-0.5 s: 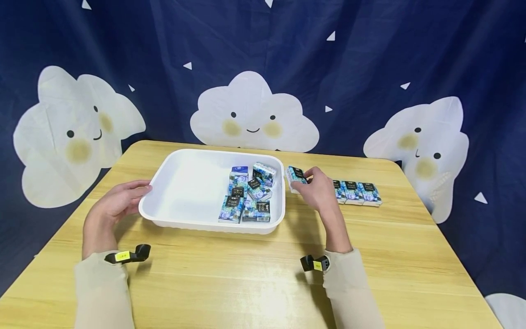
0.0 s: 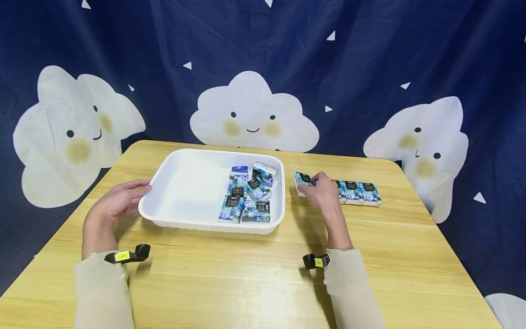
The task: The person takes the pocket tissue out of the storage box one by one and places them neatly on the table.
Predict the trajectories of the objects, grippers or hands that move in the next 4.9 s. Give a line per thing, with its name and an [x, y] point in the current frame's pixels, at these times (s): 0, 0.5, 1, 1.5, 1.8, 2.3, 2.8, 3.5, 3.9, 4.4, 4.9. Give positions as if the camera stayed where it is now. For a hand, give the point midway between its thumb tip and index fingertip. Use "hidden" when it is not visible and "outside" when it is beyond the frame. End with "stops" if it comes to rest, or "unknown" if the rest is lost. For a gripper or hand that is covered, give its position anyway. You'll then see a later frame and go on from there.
blue floral pocket tissue pack: [303, 183] [300, 188] [298, 191] [295, 194] [293, 192] [294, 188] [296, 185] stops
right hand: [305, 184] [304, 187] [301, 190] [300, 192] [291, 187] [286, 193] [285, 191] [288, 191] [288, 191] [290, 188] [290, 180]

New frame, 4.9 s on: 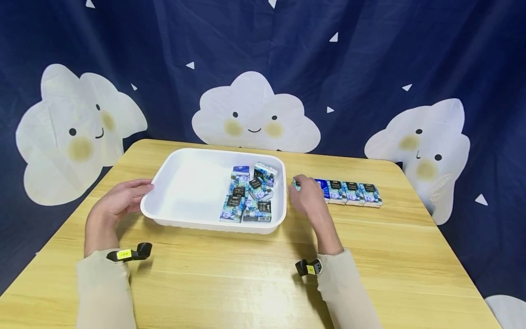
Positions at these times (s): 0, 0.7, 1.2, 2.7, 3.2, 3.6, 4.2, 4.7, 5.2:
right hand: [292, 180] [272, 183] [259, 190] [251, 211] [252, 211] [254, 210] stops

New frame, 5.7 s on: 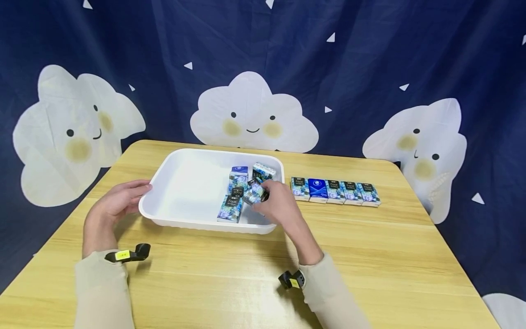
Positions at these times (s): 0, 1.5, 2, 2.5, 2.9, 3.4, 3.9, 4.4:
blue floral pocket tissue pack: [256, 195] [292, 192] [294, 200] [301, 205] [300, 213] stops
right hand: [255, 198] [292, 193] [295, 205] [302, 210] [300, 213] [300, 210] [297, 217] [298, 209]

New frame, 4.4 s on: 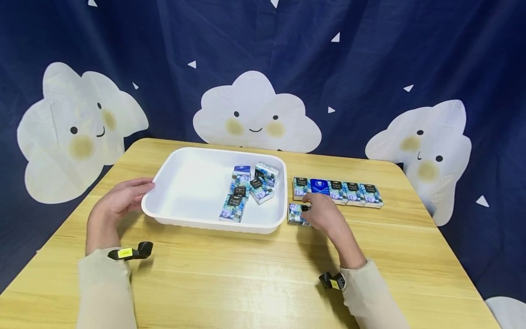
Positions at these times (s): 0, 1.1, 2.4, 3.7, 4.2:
right hand: [300, 209] [292, 208] [293, 214] [292, 211] [289, 200]

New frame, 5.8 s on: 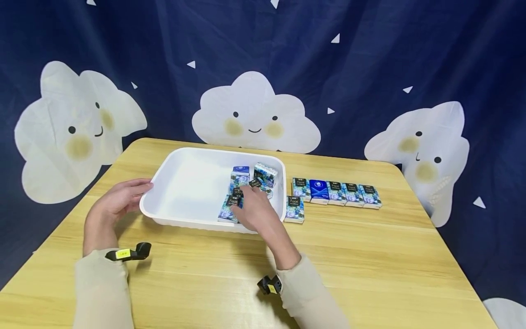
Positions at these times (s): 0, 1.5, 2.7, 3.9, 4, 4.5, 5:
blue floral pocket tissue pack: [229, 208] [230, 207] [230, 208] [240, 196] [244, 194] [262, 188] [277, 184]
right hand: [234, 196] [233, 196] [235, 204] [243, 197] [246, 195] [264, 190] [276, 185]

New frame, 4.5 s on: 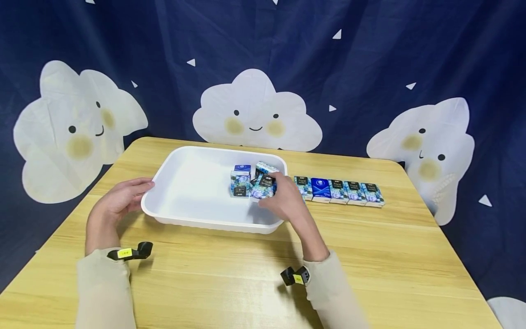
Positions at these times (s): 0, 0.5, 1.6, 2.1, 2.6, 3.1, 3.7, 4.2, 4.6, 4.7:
blue floral pocket tissue pack: [263, 187] [278, 183] [312, 199] [315, 207] stops
right hand: [264, 188] [277, 184] [313, 199] [318, 206] [318, 212] [318, 214] [318, 217] [316, 213] stops

